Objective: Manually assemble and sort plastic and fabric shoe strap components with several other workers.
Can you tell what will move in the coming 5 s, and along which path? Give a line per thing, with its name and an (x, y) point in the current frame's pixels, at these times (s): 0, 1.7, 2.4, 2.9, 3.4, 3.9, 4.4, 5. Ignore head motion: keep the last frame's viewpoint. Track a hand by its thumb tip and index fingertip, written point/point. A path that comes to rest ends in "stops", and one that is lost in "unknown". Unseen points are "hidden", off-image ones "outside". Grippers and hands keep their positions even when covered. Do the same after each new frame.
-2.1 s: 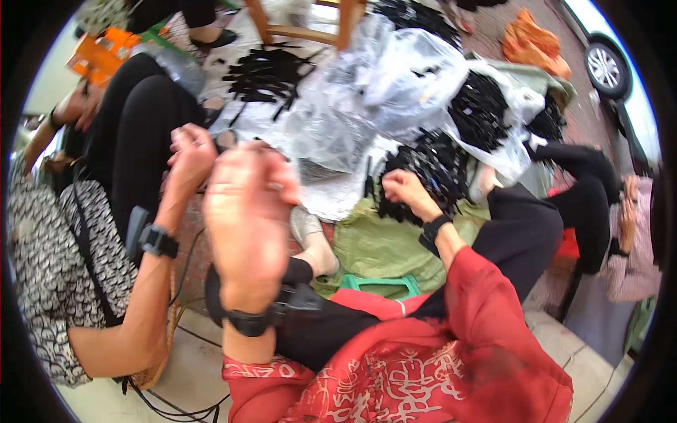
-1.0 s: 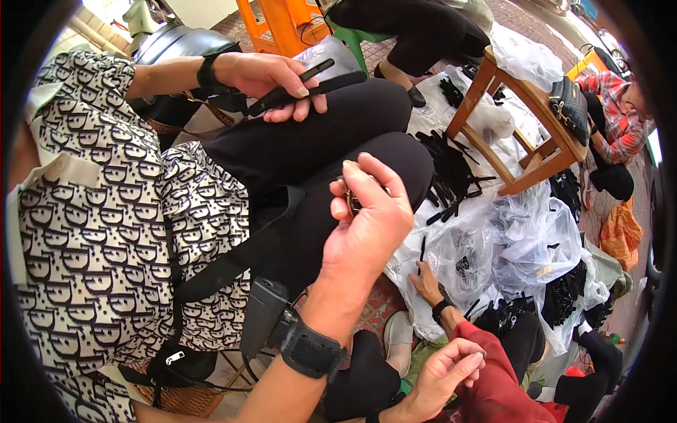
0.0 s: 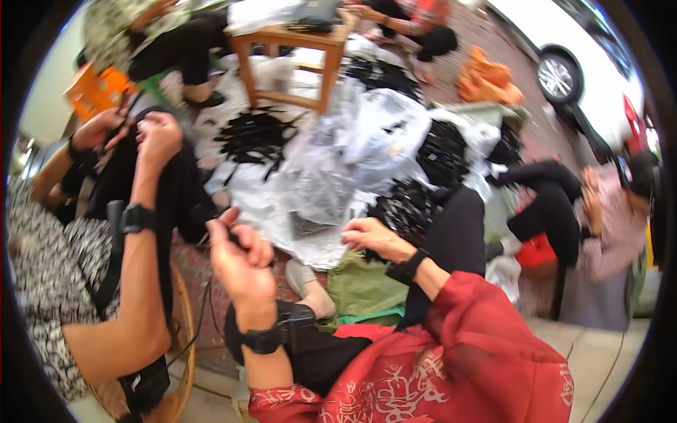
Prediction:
black fabric strap: (236, 240) (314, 225) (281, 203) (322, 163) (345, 164) (347, 175) (294, 211) (288, 230)
left hand: (207, 222)/(235, 209) (302, 225)/(324, 225) (271, 201)/(296, 200) (314, 174)/(335, 184) (334, 169)/(353, 182) (328, 184)/(346, 192) (284, 220)/(307, 217) (277, 231)/(304, 231)
right hand: (345, 234)/(345, 238) (329, 223)/(337, 222) (352, 231)/(358, 230) (274, 221)/(276, 214) (192, 244)/(190, 238) (194, 268)/(192, 262) (346, 215)/(343, 213) (338, 222)/(337, 221)

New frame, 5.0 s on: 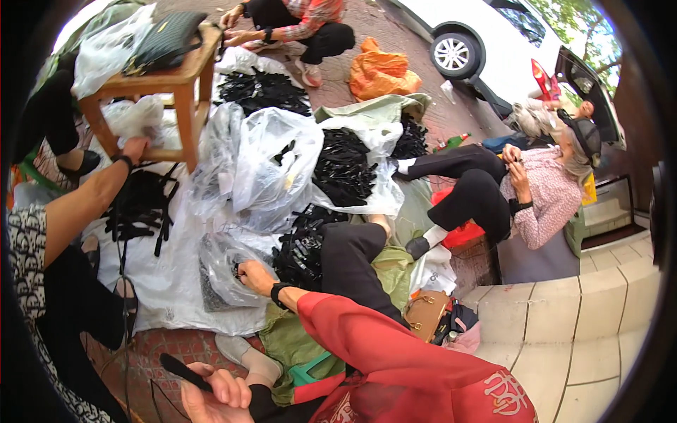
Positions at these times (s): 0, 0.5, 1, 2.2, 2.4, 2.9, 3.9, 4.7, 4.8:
black fabric strap: (190, 375) (202, 356) (186, 354) (250, 333) (290, 329) (331, 341) (357, 323) (361, 335) (351, 332)
small metal buckle: hidden hidden (232, 269) (283, 272) hidden hidden (366, 303) (370, 335) hidden
left hand: (181, 380)/(207, 369) (194, 359)/(222, 356) (175, 356)/(199, 344) (244, 323)/(246, 315) (285, 316)/(289, 319) (323, 312)/(329, 317) (354, 325)/(354, 324) (365, 338)/(365, 346) (353, 334)/(355, 342)
right hand: (241, 278)/(240, 277) (232, 280)/(231, 278) (239, 270)/(237, 266) (286, 279)/(280, 273) (324, 303)/(319, 299) (345, 338)/(337, 329) (371, 299)/(359, 299) (381, 301)/(361, 299) (373, 286)/(354, 283)

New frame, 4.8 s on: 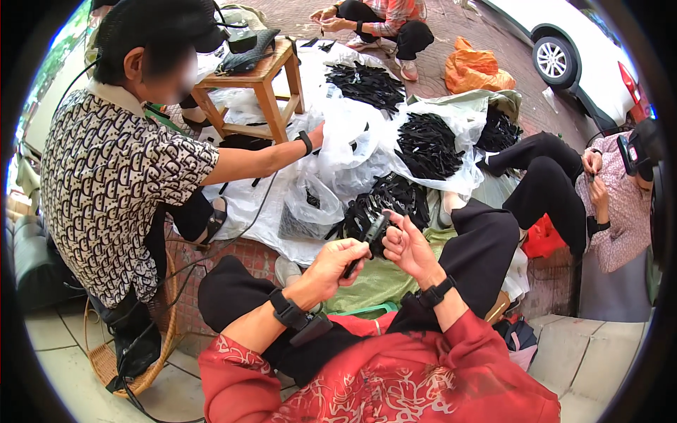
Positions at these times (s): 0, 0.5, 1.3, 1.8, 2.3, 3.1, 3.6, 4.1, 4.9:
black fabric strap: (366, 243) (323, 222) (316, 220) (330, 219) (305, 206) (322, 183) (316, 179) (310, 175) (285, 175)
white plastic bag: (354, 143) (354, 143) (337, 164) (347, 161) (356, 151) (359, 154) (350, 149) (344, 164) (336, 165)
left hand: (366, 245)/(367, 256) (322, 223)/(326, 234) (308, 232)/(314, 242) (326, 226)/(332, 236) (303, 210)/(309, 216) (333, 186)/(318, 179) (351, 184)/(324, 178) (320, 176)/(322, 184) (295, 178)/(294, 187)
right hand: (404, 220)/(390, 214) (352, 179)/(378, 160) (325, 213)/(338, 211) (339, 214)/(349, 211) (340, 206)/(340, 183) (342, 222)/(325, 208) (345, 228)/(335, 209) (366, 235)/(365, 205) (372, 189)/(374, 188)

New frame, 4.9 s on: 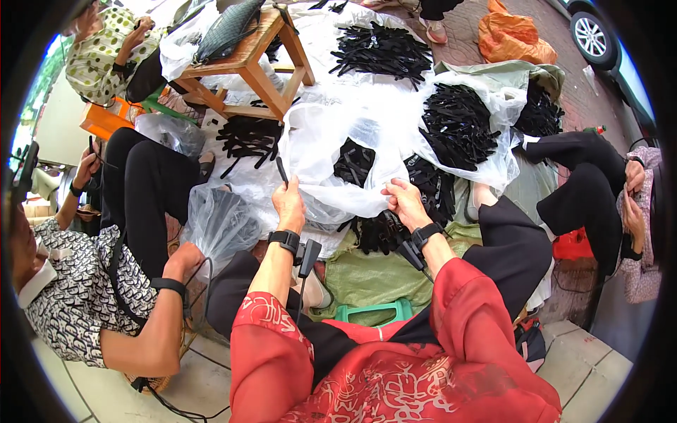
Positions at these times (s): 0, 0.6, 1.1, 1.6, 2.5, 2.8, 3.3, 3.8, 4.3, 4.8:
black fabric strap: (282, 172) (348, 183) (386, 232) (388, 232) (425, 234) (421, 237) (421, 238) (418, 242) (422, 244) (433, 247)
left hand: (295, 174)/(294, 186) (351, 179)/(362, 182) (378, 225)/(395, 243) (337, 251)/(346, 242) (351, 243)/(356, 235) (354, 251)/(357, 245) (351, 254)/(354, 247) (343, 253)/(344, 248) (352, 259)/(359, 245) (364, 262)/(368, 256)
right hand: (389, 184)/(392, 178) (399, 168)/(386, 169) (395, 210)/(384, 210) (396, 221)/(387, 216) (437, 221)/(434, 225) (441, 236)/(447, 238) (439, 238)/(437, 231) (438, 239)/(439, 238) (439, 240)/(438, 236) (415, 251)/(411, 249)

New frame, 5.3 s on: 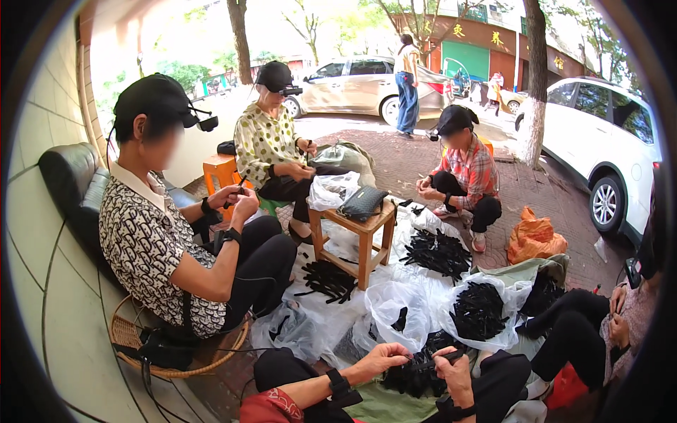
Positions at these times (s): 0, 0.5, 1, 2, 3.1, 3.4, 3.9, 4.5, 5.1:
black fabric strap: (442, 357) (433, 359) (413, 365) (424, 363) (420, 365) stops
right hand: (436, 358)/(434, 357) (454, 347)/(463, 340) (415, 374)/(418, 361) (432, 375)/(435, 368) (425, 374)/(429, 369) (424, 374)/(428, 369) (422, 376)/(427, 371) (419, 376)/(425, 372) (425, 375)/(430, 369)

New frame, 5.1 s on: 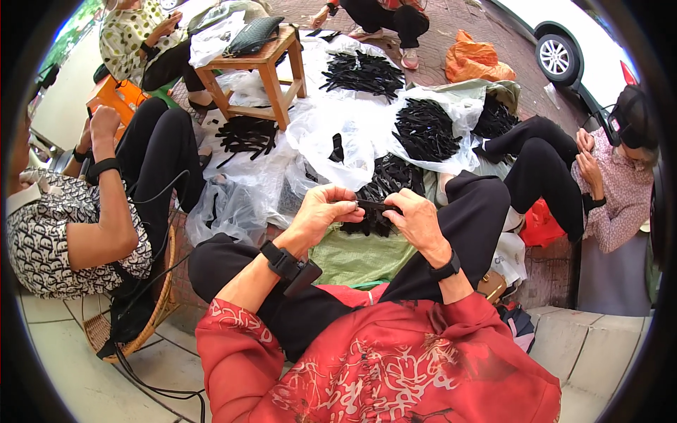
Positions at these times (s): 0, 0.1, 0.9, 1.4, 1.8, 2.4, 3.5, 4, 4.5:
black fabric strap: (377, 206) (379, 216) (380, 217) (383, 210) (382, 229) (376, 206) (375, 209) (388, 211) (385, 212)
small metal buckle: (357, 203) (370, 215) hidden hidden hidden hidden hidden hidden hidden
left hand: (354, 204)/(355, 196) (362, 213)/(364, 205) (370, 214)/(369, 208) (369, 216)/(371, 204) (379, 234)/(378, 228) (368, 214)/(377, 195) (371, 212)/(379, 212) (377, 218)/(383, 217) (377, 215)/(382, 220)
right hand: (387, 213)/(391, 204) (387, 221)/(388, 211) (378, 224)/(379, 210) (403, 204)/(403, 196) (403, 197)/(397, 190) (401, 199)/(396, 188) (402, 198)/(393, 189) (403, 202)/(394, 195) (403, 202)/(397, 195)

